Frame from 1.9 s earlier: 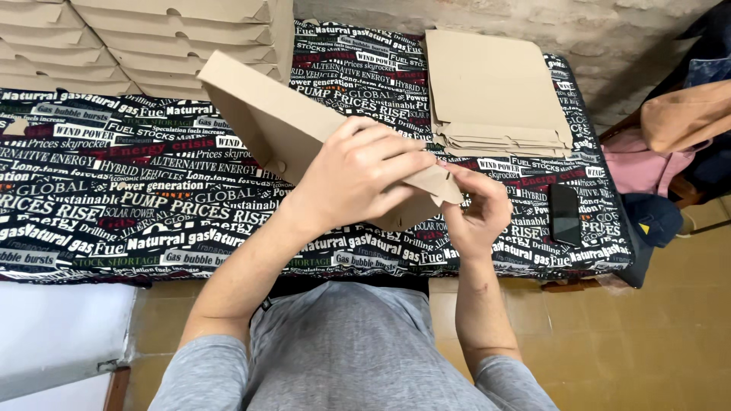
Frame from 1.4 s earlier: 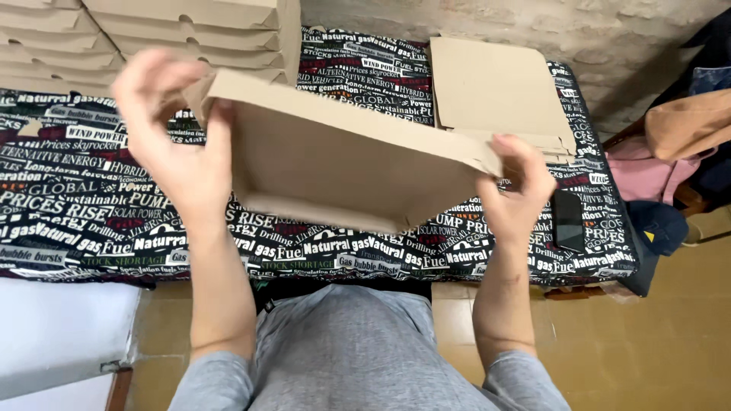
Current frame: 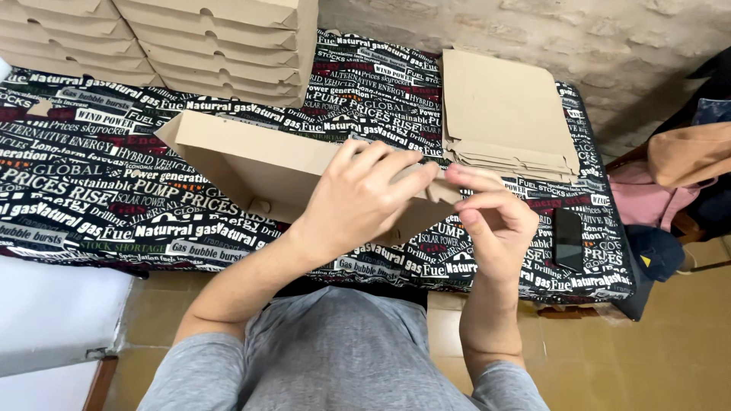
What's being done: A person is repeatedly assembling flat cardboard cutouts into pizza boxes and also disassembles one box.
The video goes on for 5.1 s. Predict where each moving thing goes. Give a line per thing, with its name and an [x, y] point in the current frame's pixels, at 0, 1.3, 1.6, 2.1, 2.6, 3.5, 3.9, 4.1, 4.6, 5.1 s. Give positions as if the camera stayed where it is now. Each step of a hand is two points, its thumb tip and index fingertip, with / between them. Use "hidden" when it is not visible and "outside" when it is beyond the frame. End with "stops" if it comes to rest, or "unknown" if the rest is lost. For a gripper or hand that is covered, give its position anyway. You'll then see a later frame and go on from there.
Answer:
brown cardboard pizza box half: [306, 177] [286, 155] [283, 154] [286, 147] [312, 129] [264, 135] [264, 136] [268, 135] [368, 178] [387, 217]
left hand: [413, 191]/[434, 167] [393, 152]/[400, 142] [395, 155]/[397, 135] [385, 122]/[384, 120] [180, 110]/[121, 75] [389, 162]/[386, 123] [402, 161]/[405, 152] [369, 151]/[395, 125] [340, 188]/[345, 189] [358, 306]/[358, 309]
right hand: [457, 207]/[455, 205] [411, 164]/[423, 158] [429, 165]/[424, 156] [403, 182]/[415, 166] [436, 139]/[439, 131] [407, 156]/[407, 137] [395, 152]/[402, 139] [404, 161]/[402, 139] [478, 150]/[474, 143] [472, 230]/[462, 221]

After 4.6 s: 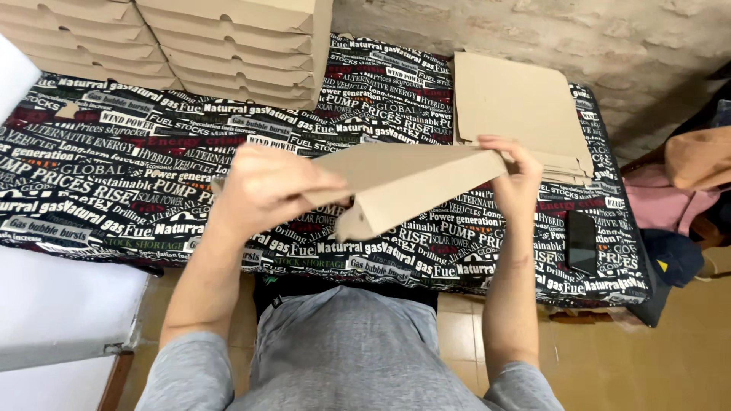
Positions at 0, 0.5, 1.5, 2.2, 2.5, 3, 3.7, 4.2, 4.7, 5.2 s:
brown cardboard pizza box half: [371, 180] [395, 215] [532, 110] [512, 105] stops
brown cardboard pizza box lid with notch: [233, 10] [233, 10] [233, 10] [233, 10] [233, 10] outside outside [288, 167] [291, 144] [291, 131]
left hand: [343, 190]/[348, 191] [362, 308]/[362, 311] [355, 238]/[367, 232] [346, 215]/[352, 207] [303, 101]/[302, 88] [245, 20]/outside outside [321, 230]/[336, 218] [336, 196]/[337, 175] [331, 161]/[341, 153]
right hand: [484, 153]/[479, 146] [478, 233]/[467, 224] [545, 160]/[555, 164] [496, 178]/[493, 195] [406, 237]/[401, 239] [392, 226]/[392, 231] [394, 225]/[393, 231] [396, 221]/[395, 217] [394, 227]/[394, 220] [395, 227]/[394, 220]

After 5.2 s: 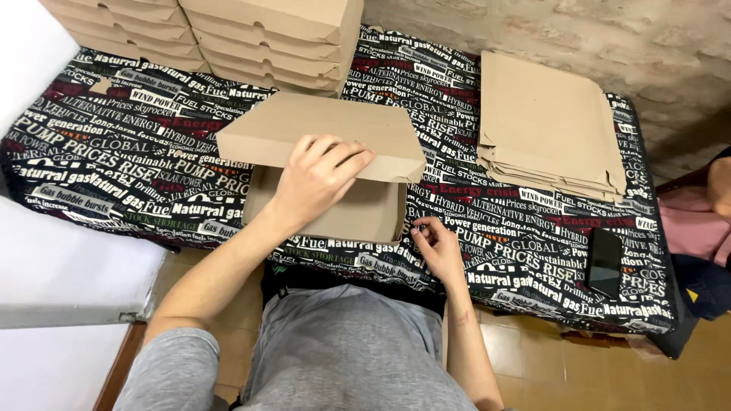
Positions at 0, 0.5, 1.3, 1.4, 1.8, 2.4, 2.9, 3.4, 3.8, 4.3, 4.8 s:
brown cardboard pizza box lid with notch: [323, 135] [331, 139] [432, 90] [422, 114] [367, 134] [389, 130] [380, 143] [370, 147] [373, 148] [376, 137] [390, 131]
brown cardboard pizza box bottom tray: [327, 208] [327, 208] [193, 141] [172, 133] [179, 140] stops
left hand: [358, 164]/[369, 157] [369, 173]/[380, 171] [191, 208]/[199, 209] [208, 189]/[214, 176] [456, 158]/[479, 134] [478, 169]/[483, 155] [477, 174]/[487, 160] [474, 139]/[480, 125] [488, 105]/[484, 114] [479, 122]/[489, 111] [477, 140]/[485, 127]
right hand: [414, 233]/[414, 226] [422, 157]/[416, 150] [532, 128]/[543, 143] [517, 135]/[525, 146] [492, 154]/[497, 155] [587, 247]/[647, 254] [579, 243]/[632, 230] [572, 236]/[626, 231] [534, 162]/[555, 128] [488, 123]/[510, 116] [529, 158]/[520, 139]

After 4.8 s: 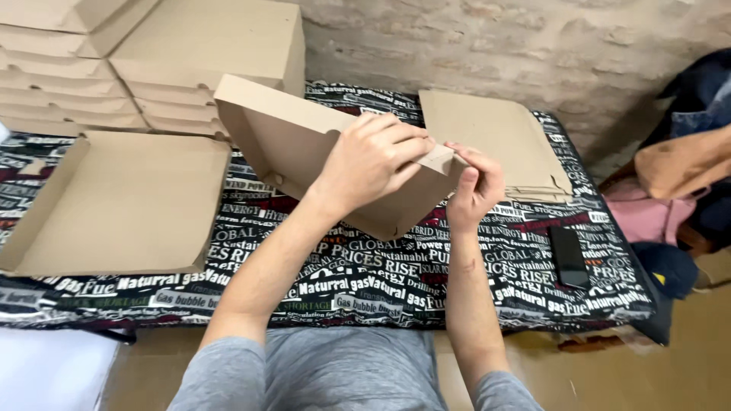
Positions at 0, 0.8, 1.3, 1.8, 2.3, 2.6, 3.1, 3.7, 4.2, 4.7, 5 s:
brown cardboard pizza box lid with notch: [337, 160] [315, 156] [314, 161] [342, 131] [312, 155] [299, 151] [299, 146] [295, 152] [319, 147] [338, 162] [306, 175]
left hand: [423, 162]/[427, 149] [414, 153]/[421, 143] [401, 143]/[421, 136] [263, 74]/[244, 14] [379, 145]/[392, 106] [388, 128]/[397, 117] [385, 136]/[394, 120] [406, 140]/[404, 138] [337, 123]/[376, 103] [251, 84]/[221, 10] [374, 113]/[401, 108]
right hand: [472, 170]/[461, 155] [551, 240]/[592, 231] [470, 188]/[485, 146] [465, 113]/[473, 94] [422, 145]/[429, 129] [417, 141]/[421, 122] [420, 145]/[419, 131] [424, 154]/[409, 136] [419, 155]/[419, 144] [446, 117]/[453, 94] [430, 126]/[433, 118]

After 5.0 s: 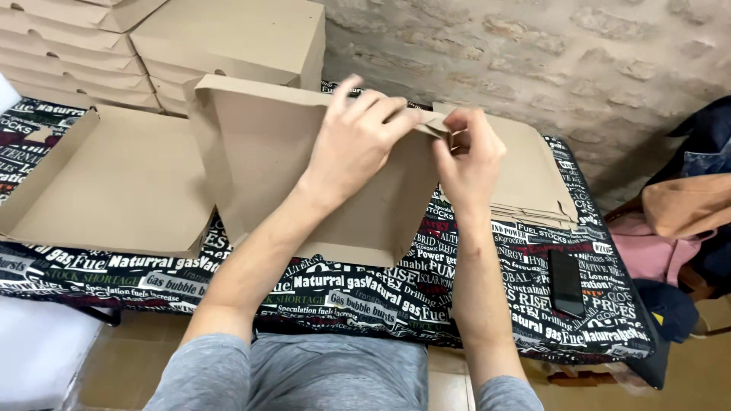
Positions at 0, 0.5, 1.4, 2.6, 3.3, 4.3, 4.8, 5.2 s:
brown cardboard pizza box lid with notch: [314, 171] [291, 165] [306, 165] [376, 122] [333, 148] [313, 157] [312, 157] [328, 139]
left hand: [390, 116]/[418, 114] [395, 134]/[401, 132] [411, 152]/[411, 148] [306, 76]/[306, 71] [348, 101]/[385, 83] [423, 141]/[415, 136] [408, 152]/[413, 131] [307, 105]/[352, 73]
right hand: [444, 137]/[448, 128] [428, 146]/[429, 133] [427, 144]/[434, 146] [480, 155]/[496, 109] [427, 149]/[448, 133] [438, 140]/[448, 134] [435, 154]/[441, 155] [437, 160]/[458, 127]

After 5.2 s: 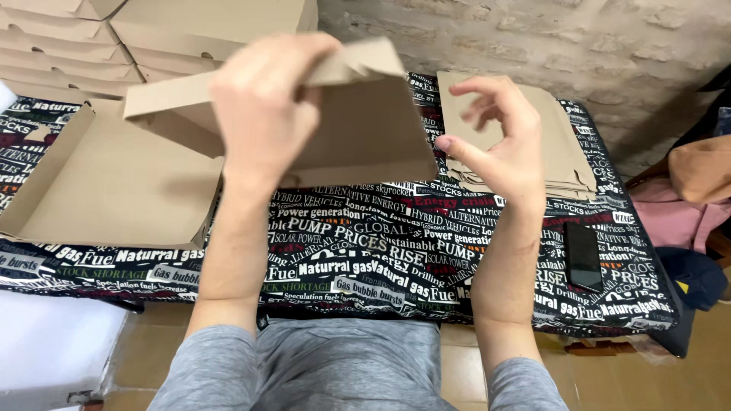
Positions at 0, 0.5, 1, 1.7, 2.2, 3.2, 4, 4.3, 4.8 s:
brown cardboard pizza box lid with notch: [314, 120] [347, 94] [387, 110] [517, 90] [508, 119] [517, 126] [511, 134] stops
brown cardboard pizza box bottom tray: [114, 177] [114, 177] [114, 177] [114, 177] [114, 177] [114, 177] [114, 177] [113, 185] [251, 140]
left hand: [290, 85]/[333, 44] [299, 31]/[294, 23] [358, 84]/[345, 78] [353, 64]/[351, 70] [369, 79]/[368, 82] [371, 83]/[373, 80] [249, 165]/[252, 159] [189, 246]/[186, 247] [359, 178]/[347, 174]
right hand: [435, 135]/[457, 97] [467, 115]/[471, 93] [482, 111]/[500, 78] [561, 151]/[567, 132] [544, 164]/[547, 155] [540, 173]/[548, 161] [483, 168]/[499, 144] [439, 173]/[448, 148] [349, 186]/[350, 122]

